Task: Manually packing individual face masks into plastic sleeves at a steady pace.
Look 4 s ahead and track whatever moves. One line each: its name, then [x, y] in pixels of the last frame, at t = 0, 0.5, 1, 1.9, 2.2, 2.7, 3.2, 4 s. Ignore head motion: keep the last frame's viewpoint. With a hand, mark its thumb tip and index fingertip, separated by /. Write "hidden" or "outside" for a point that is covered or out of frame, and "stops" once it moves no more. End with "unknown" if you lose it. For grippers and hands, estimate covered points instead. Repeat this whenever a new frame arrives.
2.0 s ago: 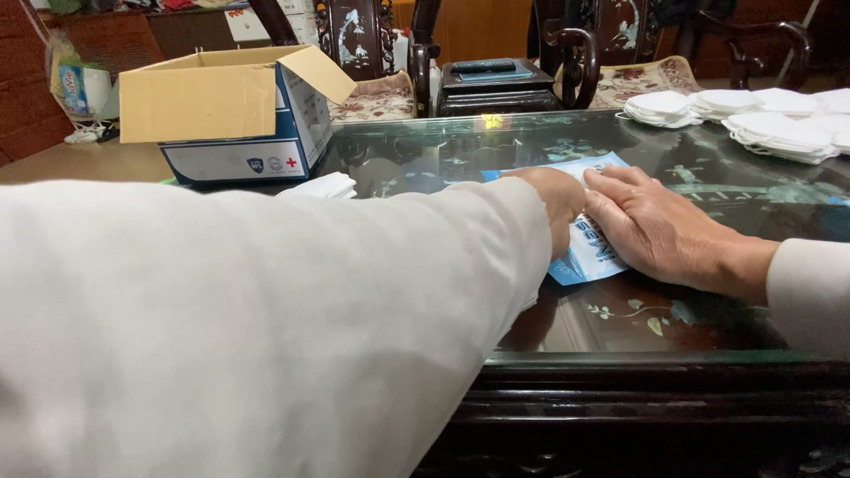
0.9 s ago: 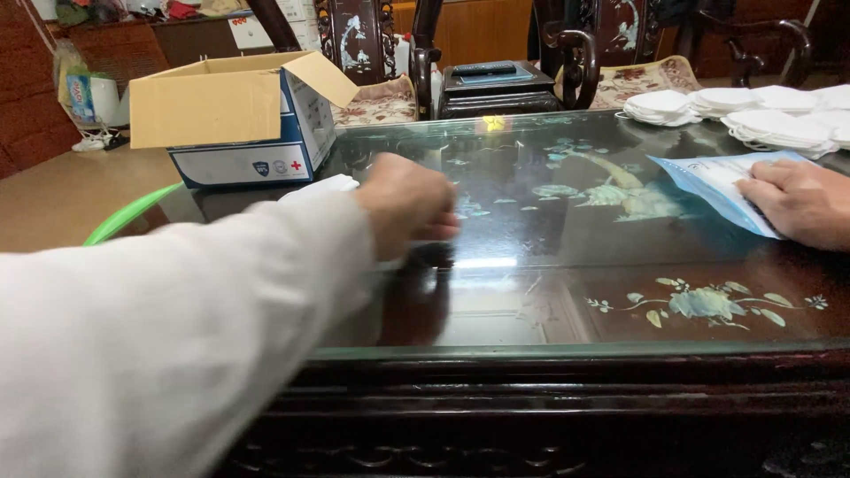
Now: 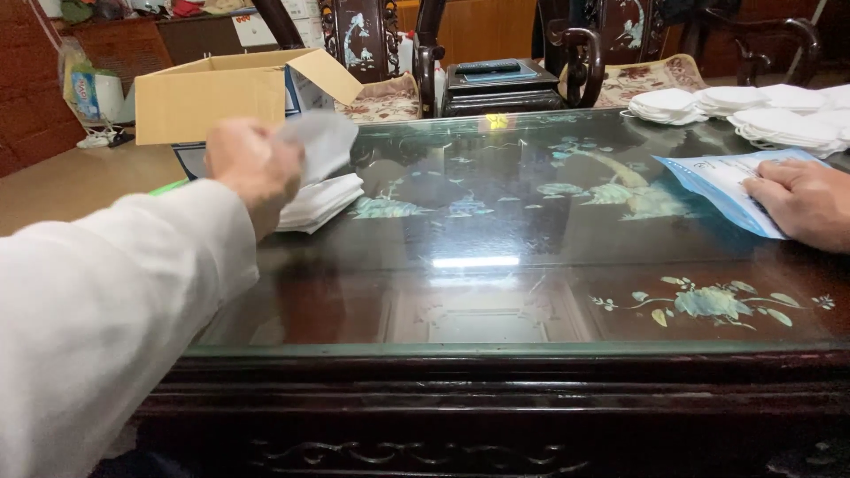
blue and white plastic mask sleeve: [737, 190] [736, 167] [736, 167] [736, 167] [736, 167] [713, 178] [567, 203] [561, 212]
white folded face mask: [316, 143] [528, 164] [514, 169] [521, 195] [526, 199] [530, 200] [547, 191] hidden
left hand: [297, 159]/[302, 157] [487, 190]/[493, 184] [513, 191]/[520, 201] [508, 181]/[505, 173] [508, 193]/[507, 186] [506, 196]/[518, 191] [531, 189]/[533, 196] [543, 227]/[542, 221]
right hand: [745, 179]/[762, 203] [658, 102]/[649, 138] [537, 192]/[528, 205] [548, 189]/[556, 184] [683, 143]/[704, 144] [706, 186]/[724, 194] [578, 171]/[584, 204] [573, 177]/[573, 151]

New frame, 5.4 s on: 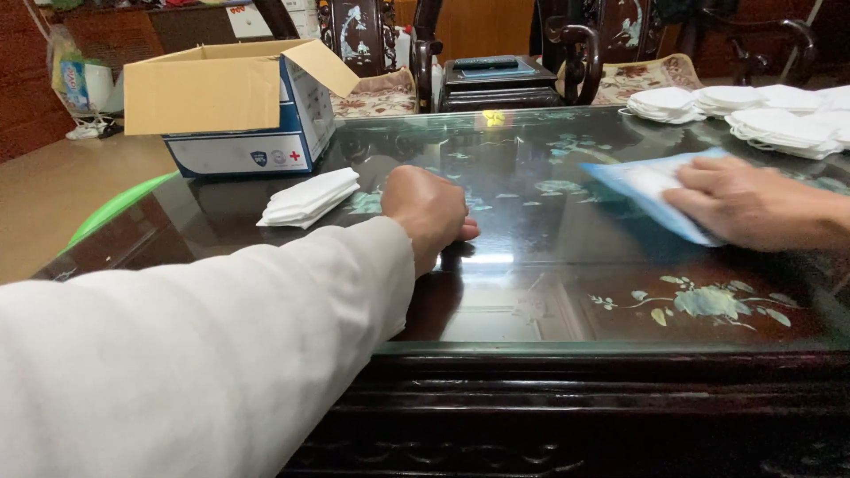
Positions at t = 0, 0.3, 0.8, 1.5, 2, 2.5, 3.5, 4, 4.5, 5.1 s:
blue and white plastic mask sleeve: [660, 193] [743, 186] [747, 190] [745, 191] hidden hidden [716, 185] [721, 179] [592, 186] [570, 201]
white folded face mask: [309, 193] [309, 193] [325, 189] [383, 88] [530, 153] [520, 152] [524, 191] [525, 194] [554, 186] hidden
left hand: [426, 199]/[449, 203] [446, 201]/[459, 194] [324, 206]/[279, 199] [357, 107]/[361, 106] [499, 174]/[497, 180] [510, 176]/[515, 192] [510, 186]/[520, 181] [504, 189]/[518, 184] [541, 181]/[544, 182] [501, 119]/[570, 160]
right hand: [664, 193]/[675, 221] [759, 193]/[764, 198] [756, 183]/[782, 208] [751, 183]/[788, 204] [589, 120]/[585, 142] [523, 182]/[529, 190] [654, 128]/[660, 123] [715, 193]/[733, 196] [611, 160]/[615, 194] [570, 157]/[576, 184]

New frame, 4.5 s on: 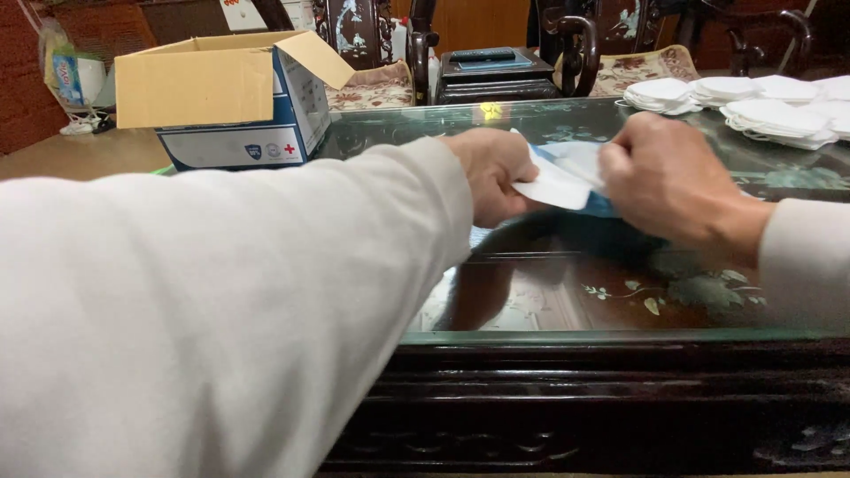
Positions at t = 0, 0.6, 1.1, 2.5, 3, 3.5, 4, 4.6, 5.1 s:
blue and white plastic mask sleeve: [587, 179] [562, 193] [578, 211] [583, 192] [734, 179] [737, 181] [743, 181] [741, 167] [741, 167]
white folded face mask: [305, 182] [305, 182] [305, 182] [305, 182] [305, 182] [302, 187] [299, 185] [365, 56] [506, 162]
left hand: [536, 174]/[539, 176] [496, 112]/[565, 152] [529, 235]/[529, 222] [444, 197]/[471, 223] [453, 185]/[460, 196] [298, 211]/[248, 212] [297, 214]/[248, 210] [346, 81]/[343, 91] [510, 174]/[524, 185]
right hand: [606, 152]/[611, 186] [565, 149]/[571, 177] [574, 169]/[570, 147] [591, 190]/[607, 211] [743, 175]/[763, 193] [749, 175]/[769, 194] [749, 176]/[767, 196] [734, 128]/[780, 114] [531, 168]/[527, 177]

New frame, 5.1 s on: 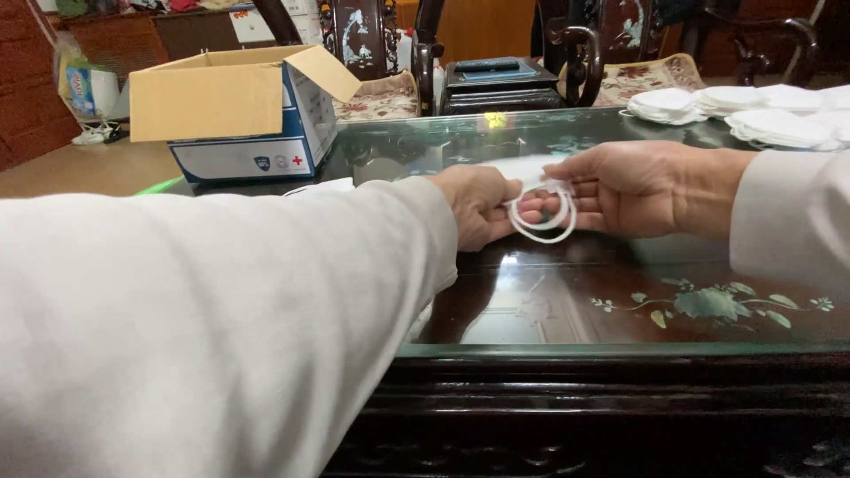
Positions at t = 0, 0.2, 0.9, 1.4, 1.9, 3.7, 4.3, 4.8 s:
blue and white plastic mask sleeve: [762, 180] [762, 180] [762, 180] [762, 180] [762, 180] [596, 218] [592, 220] [578, 213]
white folded face mask: [523, 173] [525, 164] [523, 153] [520, 181] [534, 197] hidden hidden hidden
left hand: [522, 182]/[536, 193] [519, 183]/[536, 197] [515, 190]/[531, 198] [461, 144]/[521, 169] [514, 189]/[514, 181] [557, 219]/[561, 200] [546, 238]/[549, 224] [546, 229]/[521, 214]
right hand: [544, 176]/[541, 185] [546, 183]/[538, 190] [543, 175]/[536, 192] [541, 186]/[535, 193] [688, 155]/[724, 135] [592, 166]/[586, 147] [586, 176]/[568, 161] [561, 192]/[557, 176]

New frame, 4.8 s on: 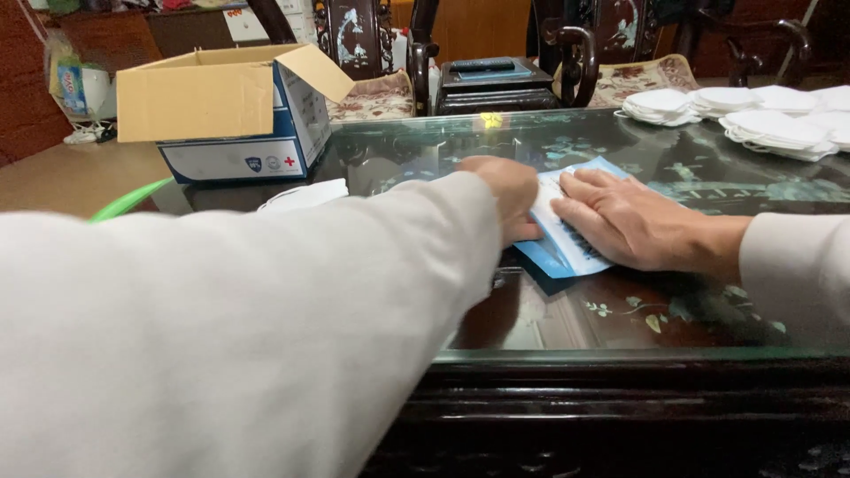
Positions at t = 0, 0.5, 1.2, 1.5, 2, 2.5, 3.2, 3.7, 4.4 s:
blue and white plastic mask sleeve: [568, 219] [661, 200] [737, 188] [739, 191] [740, 191] [738, 190] [747, 177] [759, 159] [759, 159]
white folded face mask: [308, 194] [308, 194] [308, 194] [307, 198] [306, 203] [304, 131] [509, 178] [511, 143] [515, 197]
left hand: [539, 233]/[513, 217] [461, 204]/[456, 204] [463, 201]/[455, 184] [391, 176]/[379, 171] [305, 223]/[252, 224] [288, 136]/[286, 141] [505, 165]/[515, 182] [506, 197]/[518, 192] [498, 184]/[492, 173]
right hand: [552, 196]/[549, 180] [668, 191]/[665, 196] [748, 176]/[753, 186] [751, 179]/[753, 175] [754, 179]/[759, 168] [748, 177]/[758, 167] [530, 178]/[526, 185] [532, 180]/[520, 188] [559, 162]/[562, 163]

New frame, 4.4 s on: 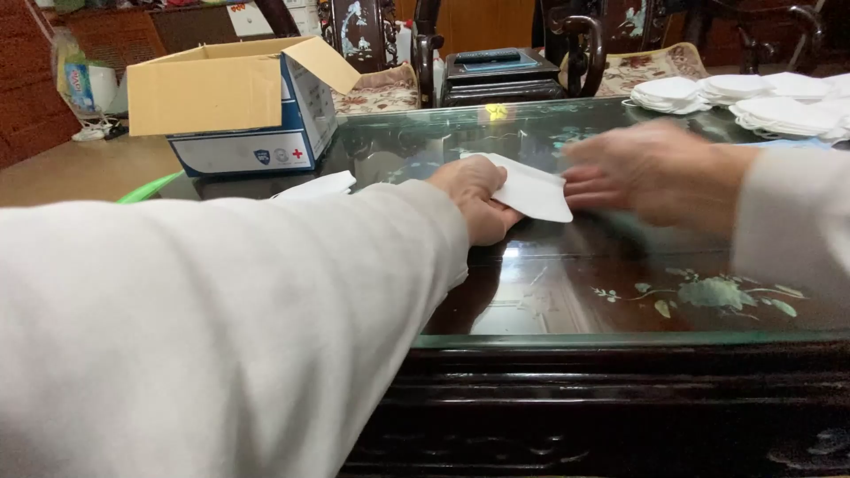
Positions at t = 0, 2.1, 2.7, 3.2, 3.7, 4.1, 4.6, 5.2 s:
blue and white plastic mask sleeve: [784, 146] [584, 208] [586, 213] [567, 206] [690, 184] [735, 180] stops
white folded face mask: [317, 185] [317, 185] [317, 185] [317, 185] [317, 185] [317, 185] [317, 194] [317, 102]
left hand: [506, 176]/[500, 165] [539, 221]/[552, 186] [513, 227]/[536, 220] [536, 206]/[510, 192] [447, 190]/[440, 188] [435, 189]/[456, 196] [305, 216]/[273, 216] [299, 104]/[299, 124]
right hand: [569, 154]/[572, 154] [582, 158]/[586, 138] [581, 170]/[574, 149] [553, 179]/[556, 165] [699, 174]/[713, 204] [748, 164]/[761, 190] [747, 164]/[754, 178] [745, 164]/[759, 186]

